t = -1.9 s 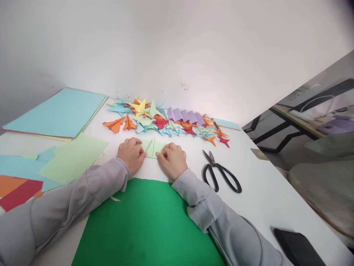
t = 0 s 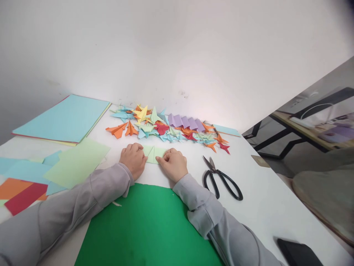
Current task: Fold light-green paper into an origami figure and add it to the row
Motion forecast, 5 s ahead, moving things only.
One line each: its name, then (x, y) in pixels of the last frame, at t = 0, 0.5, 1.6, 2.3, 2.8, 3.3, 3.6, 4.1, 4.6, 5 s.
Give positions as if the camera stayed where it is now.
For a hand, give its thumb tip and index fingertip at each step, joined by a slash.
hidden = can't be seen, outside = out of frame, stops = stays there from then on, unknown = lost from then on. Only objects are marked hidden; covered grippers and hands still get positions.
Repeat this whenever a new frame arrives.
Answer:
left hand: (146, 156)/(144, 160) (147, 156)/(145, 159) (147, 157)/(150, 154) (148, 158)/(152, 156) (150, 165)/(157, 162) (153, 169)/(156, 162) (150, 169)/(156, 163) (149, 167)/(153, 166) (147, 163)/(147, 167) (147, 161)/(150, 160)
right hand: (158, 157)/(163, 165) (158, 157)/(163, 165) (157, 158)/(163, 162) (160, 166)/(155, 167) (159, 166)/(156, 169) (157, 170)/(158, 173) (154, 168)/(154, 163) (152, 168)/(155, 168) stops

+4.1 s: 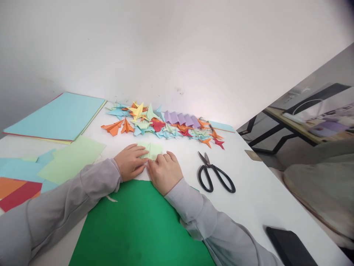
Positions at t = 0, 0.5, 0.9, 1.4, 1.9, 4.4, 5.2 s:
right hand: (148, 165)/(151, 164) (148, 165)/(151, 166) (149, 164)/(151, 164) (154, 156)/(151, 158) (153, 161)/(151, 163) stops

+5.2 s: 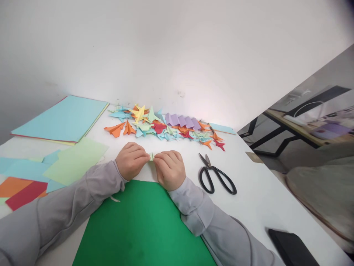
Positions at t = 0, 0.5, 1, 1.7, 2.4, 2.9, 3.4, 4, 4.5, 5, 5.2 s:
small folded light-green paper: (152, 157) (151, 157) (150, 157) (151, 157) (151, 158) (150, 171) (149, 177) (150, 182) (149, 176) (148, 178) (146, 178)
left hand: (148, 158)/(151, 159) (148, 159)/(146, 161) (147, 159)/(141, 161) (147, 160)/(150, 161) (147, 159)/(149, 159) (146, 158)/(147, 159) (153, 161)/(149, 165) (151, 162)/(146, 166) (151, 161)/(149, 164) (153, 165)/(151, 168) (154, 164)/(150, 168)
right hand: (156, 161)/(152, 162) (156, 161)/(153, 164) (156, 161)/(152, 163) (155, 162)/(151, 161) (157, 162)/(152, 162) (157, 161)/(154, 162) (151, 160)/(153, 164) (152, 162)/(156, 167) (154, 161)/(157, 164) (153, 159)/(157, 167) (153, 159)/(157, 167)

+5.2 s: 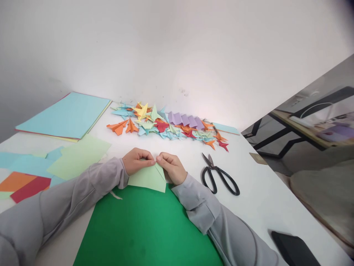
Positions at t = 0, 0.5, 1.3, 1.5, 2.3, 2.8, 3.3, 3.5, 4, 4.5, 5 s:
small folded light-green paper: (149, 177) (149, 178) (149, 164) (149, 162) (157, 153) stops
left hand: (157, 162)/(153, 166) (157, 163)/(150, 166) (152, 150)/(146, 155) (151, 146)/(145, 151) (153, 151)/(146, 151) (155, 152)/(149, 153) (150, 154)/(149, 151) (150, 153)/(150, 149) (149, 152)/(152, 149) (150, 151)/(151, 150) (151, 159)/(156, 149)
right hand: (156, 157)/(160, 166) (153, 161)/(164, 167) (157, 155)/(167, 167) (164, 149)/(168, 162) (159, 155)/(159, 151) (162, 154)/(160, 152) (162, 152)/(161, 151) (163, 154)/(161, 151) (163, 154)/(161, 149) (165, 153)/(162, 151) (166, 153)/(164, 153)

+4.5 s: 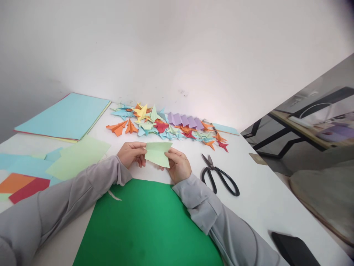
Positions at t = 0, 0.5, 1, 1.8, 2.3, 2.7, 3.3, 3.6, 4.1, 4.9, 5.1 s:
small folded light-green paper: (158, 153) (159, 153) (159, 154) (160, 155) (160, 155) (157, 163) (156, 164) (157, 166) (157, 170) (156, 171) (155, 173)
left hand: (149, 151)/(151, 150) (151, 160)/(156, 149) (154, 158)/(155, 154) (155, 160)/(152, 161) (154, 154)/(152, 161) (154, 158)/(154, 161) (154, 157)/(153, 161) (154, 158)/(153, 162) (156, 161)/(150, 167) (159, 166)/(149, 171) (159, 167)/(150, 174)
right hand: (165, 154)/(161, 151) (165, 154)/(163, 153) (167, 153)/(161, 156) (156, 158)/(158, 157) (156, 158)/(157, 158) (156, 158)/(157, 158) (155, 159)/(156, 160) (156, 160)/(156, 162) (156, 158)/(158, 165) stops

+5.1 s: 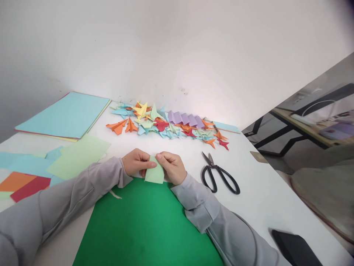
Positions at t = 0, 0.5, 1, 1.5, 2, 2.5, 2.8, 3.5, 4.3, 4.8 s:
small folded light-green paper: (155, 171) (157, 167) (161, 161) (161, 161) (154, 169) (154, 172) (153, 174) (155, 172) (159, 169) (159, 164)
left hand: (159, 166)/(149, 173) (159, 168)/(148, 173) (158, 163)/(150, 172) (158, 163)/(150, 170) (158, 165)/(149, 169) (159, 167)/(150, 169) (160, 169)/(149, 170) (160, 164)/(141, 167) (158, 163)/(144, 170) (158, 158)/(144, 167)
right hand: (156, 156)/(158, 166) (159, 151)/(162, 164) (165, 146)/(164, 159) (163, 147)/(163, 160) (151, 161)/(156, 166) (151, 164)/(155, 169) (151, 165)/(155, 173) (153, 164)/(160, 172) (163, 151)/(169, 170) (166, 147)/(170, 166)

